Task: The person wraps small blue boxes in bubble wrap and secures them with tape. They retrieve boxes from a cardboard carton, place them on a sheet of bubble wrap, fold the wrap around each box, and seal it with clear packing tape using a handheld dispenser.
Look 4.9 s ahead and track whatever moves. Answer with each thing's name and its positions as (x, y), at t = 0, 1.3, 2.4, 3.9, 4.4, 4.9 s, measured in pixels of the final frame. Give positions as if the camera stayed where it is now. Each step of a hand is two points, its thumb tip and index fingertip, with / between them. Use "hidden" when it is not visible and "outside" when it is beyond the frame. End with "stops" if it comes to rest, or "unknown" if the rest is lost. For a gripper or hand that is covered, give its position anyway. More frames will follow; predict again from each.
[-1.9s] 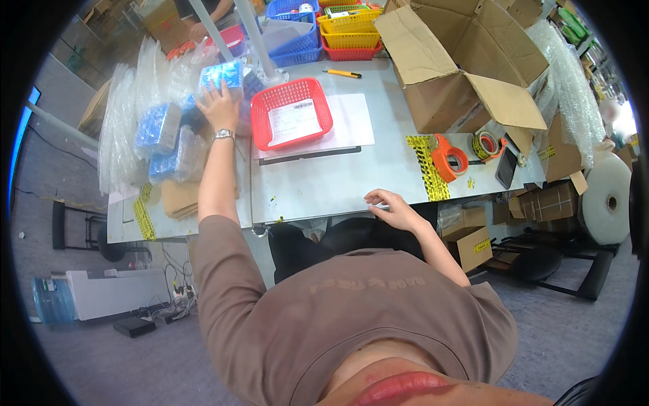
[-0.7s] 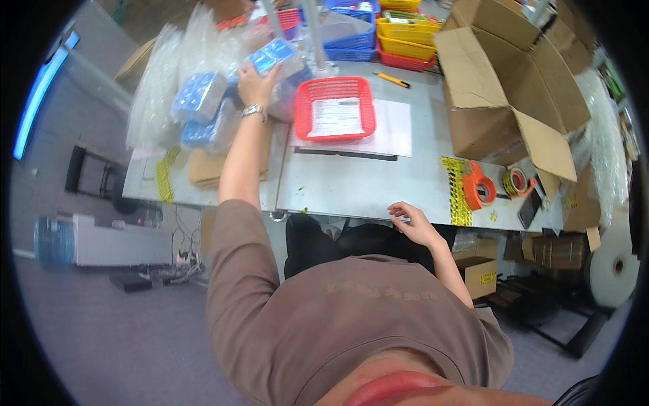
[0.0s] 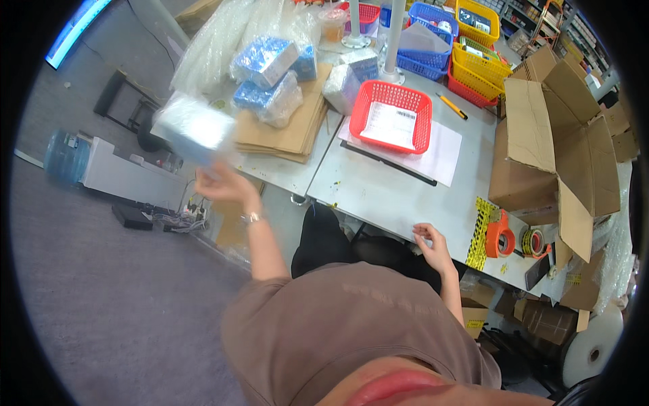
sheet of bubble wrap: hidden hidden (619, 270) (465, 154) (460, 185) (450, 289)
left hand: (219, 159)/(204, 166) (392, 206)/(391, 201) (405, 206)/(410, 202) (444, 192)/(462, 182) (433, 239)/(450, 240) (422, 256)/(437, 265)
right hand: (416, 236)/(417, 227) (549, 225)/(550, 214) (609, 293)/(607, 295) (452, 212)/(446, 200) (439, 218)/(439, 202) (423, 204)/(414, 183)

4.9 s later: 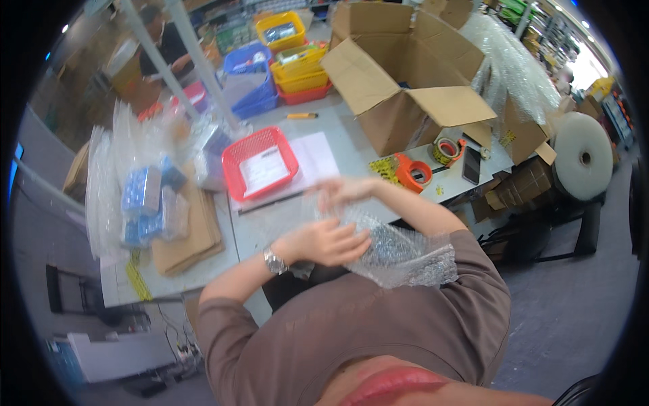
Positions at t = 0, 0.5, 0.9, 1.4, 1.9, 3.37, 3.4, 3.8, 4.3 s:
sheet of bubble wrap: (390, 249) (304, 155) (312, 143) (327, 160) stops
small blue box: hidden hidden hidden hidden hidden (401, 24) (405, 25) (339, 193) (342, 204)
small blue box: hidden hidden hidden hidden hidden (426, 42) (432, 44) (369, 178) (352, 192)
left hand: (349, 245)/(365, 241) (281, 122)/(286, 123) (296, 127)/(286, 114) (344, 218)/(333, 195) (346, 220)/(334, 196) (331, 203)/(324, 188) (326, 195)/(321, 183) (343, 209)/(345, 183) (342, 197)/(353, 192)
right hand: (324, 208)/(308, 198) (335, 147)/(328, 135) (320, 112)/(318, 115) (308, 110)/(336, 93) (423, 55)/(427, 63) (419, 25)/(422, 21) (426, 23)/(426, 17) (342, 170)/(326, 150) (348, 208)/(349, 180)

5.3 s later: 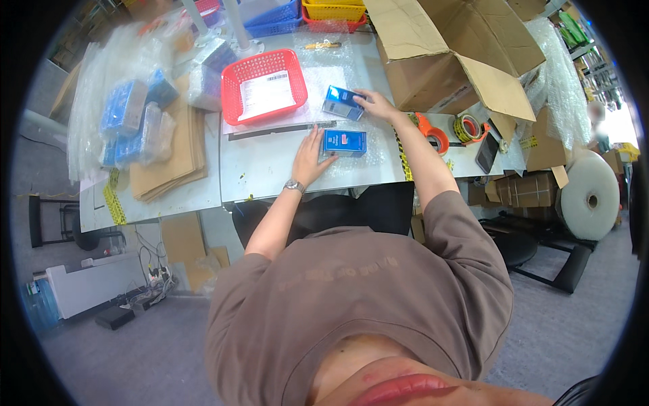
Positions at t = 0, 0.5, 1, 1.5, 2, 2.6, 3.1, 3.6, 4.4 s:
small blue box: (345, 142) (345, 142) (339, 141) (340, 139) (342, 137) (346, 121) (344, 136) (363, 128) (358, 147)
small blue box: (344, 104) (345, 114) (340, 125) (338, 120) (340, 109) (343, 91) (342, 113) (360, 116) (355, 128)
left hand: (336, 158)/(321, 130) (335, 157)/(319, 131) (336, 159)/(321, 132) (330, 168)/(312, 127) (336, 160)/(318, 121) (337, 188)/(318, 144) unknown
right hand: (350, 103)/(350, 95) (356, 128)/(345, 102) (351, 154)/(343, 106) (351, 149)/(341, 102) (355, 155)/(343, 106) (359, 144)/(353, 97) (356, 160)/(343, 116) (362, 160)/(373, 109) (350, 170)/(359, 124)

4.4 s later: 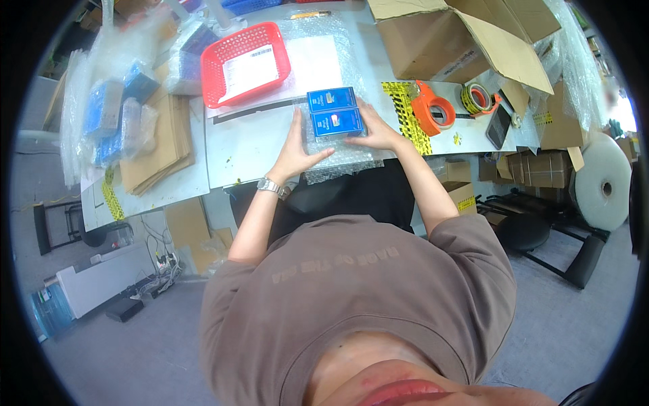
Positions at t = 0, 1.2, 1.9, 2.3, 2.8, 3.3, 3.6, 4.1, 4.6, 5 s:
sheet of bubble wrap: (330, 86) (330, 86) (329, 88) (324, 71) (330, 78) (331, 76) (332, 75) (331, 86) (333, 87) (332, 101)
small blue box: (337, 122) (341, 123) (338, 121) (331, 94) (332, 102) (333, 100) (334, 96) (334, 100) (335, 90) (326, 104)
small blue box: (332, 99) (336, 100) (332, 99) (330, 82) (332, 91) (333, 88) (333, 86) (337, 124) (335, 112) (332, 124)
left hand: (327, 145)/(300, 108) (321, 143)/(304, 118) (308, 140)/(310, 129) (295, 79)/(299, 78) (297, 88)/(296, 90) (313, 117)/(314, 85) (312, 108)/(311, 79) (313, 106)/(299, 87) (315, 86)/(307, 95) (319, 99)/(305, 117)
right hand: (346, 145)/(353, 95) (342, 144)/(351, 99) (369, 141)/(366, 134) (357, 68)/(348, 70) (355, 79)/(351, 77) (354, 99)/(349, 83) (350, 110)/(354, 77) (353, 101)/(358, 84) (348, 84)/(368, 76) (346, 139)/(322, 87)

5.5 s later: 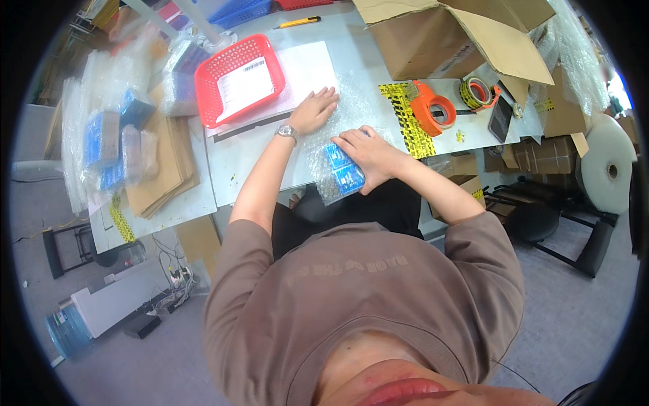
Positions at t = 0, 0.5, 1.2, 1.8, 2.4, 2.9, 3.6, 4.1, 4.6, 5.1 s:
sheet of bubble wrap: (343, 142) (344, 143) (344, 134) (340, 112) (341, 107) (342, 110) stops
small blue box: (341, 155) (340, 144) (338, 144) (338, 118) (340, 106) (347, 116) (343, 116) (340, 119) (348, 118) (345, 117)
small blue box: (350, 179) (344, 159) (345, 165) (324, 104) (337, 97) (347, 103) (337, 99) (339, 99) (341, 101) (345, 101)
orange tape dispenser with clear tape: (433, 110) (433, 110) (433, 110) (433, 110) (433, 110) (433, 110) (438, 123) (368, 125) (383, 158) (414, 163)
left hand: (331, 104)/(335, 94) (324, 137)/(325, 120) (332, 96)/(324, 80) (335, 117)/(348, 93) (340, 140)/(350, 119) (356, 134)/(347, 83) (346, 130)/(329, 96) (349, 143)/(333, 88) (346, 139)/(333, 89) (359, 126)/(334, 91)
right hand: (366, 188)/(336, 140) (357, 175)/(331, 123) (358, 179)/(340, 137) (340, 148)/(341, 117) (369, 133)/(362, 111) (382, 129)/(373, 116) (452, 139)/(443, 105) (376, 142)/(366, 117) (393, 177)/(382, 151) (404, 163)/(409, 153)

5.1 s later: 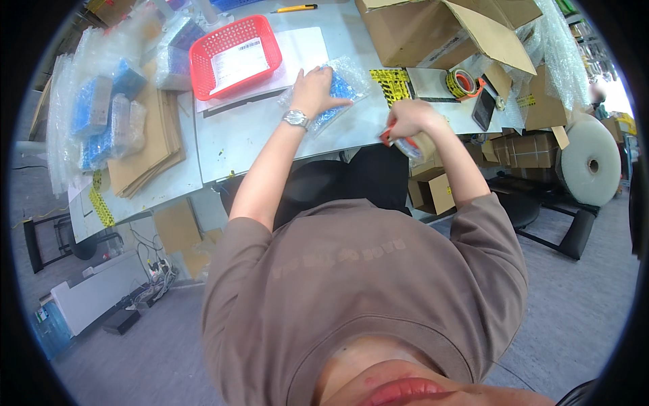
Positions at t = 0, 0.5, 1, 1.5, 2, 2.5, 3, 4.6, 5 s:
sheet of bubble wrap: (330, 93) (325, 92) (325, 99) (330, 115) (329, 122) (330, 111) (343, 112) (341, 132) (352, 111)
small blue box: (336, 97) (333, 97) (310, 97) (317, 118) (316, 124) (320, 113) (332, 114) (324, 133) (344, 112)
small blue box: (337, 82) (329, 81) (342, 101) (344, 115) (342, 119) (341, 108) (355, 109) (359, 124) (365, 109)
orange tape dispenser with clear tape: (404, 140) (418, 95) (418, 97) (418, 97) (418, 97) (418, 97) (417, 95) (412, 146) (421, 179)
left hand: (350, 106)/(327, 73) (347, 117)/(333, 73) (275, 92)/(281, 94) (312, 114)/(313, 94) (309, 133)/(320, 113) (313, 112)/(315, 103) (329, 111)/(327, 109) (369, 143)/(368, 130) (344, 111)/(337, 102)
right hand: (394, 142)/(398, 133) (387, 109)/(395, 90) (361, 108)/(360, 103) (350, 108)/(349, 90) (351, 115)/(345, 105) (346, 103)/(343, 99) (390, 99)/(413, 85) (417, 148)/(412, 133) (426, 187)/(425, 159)

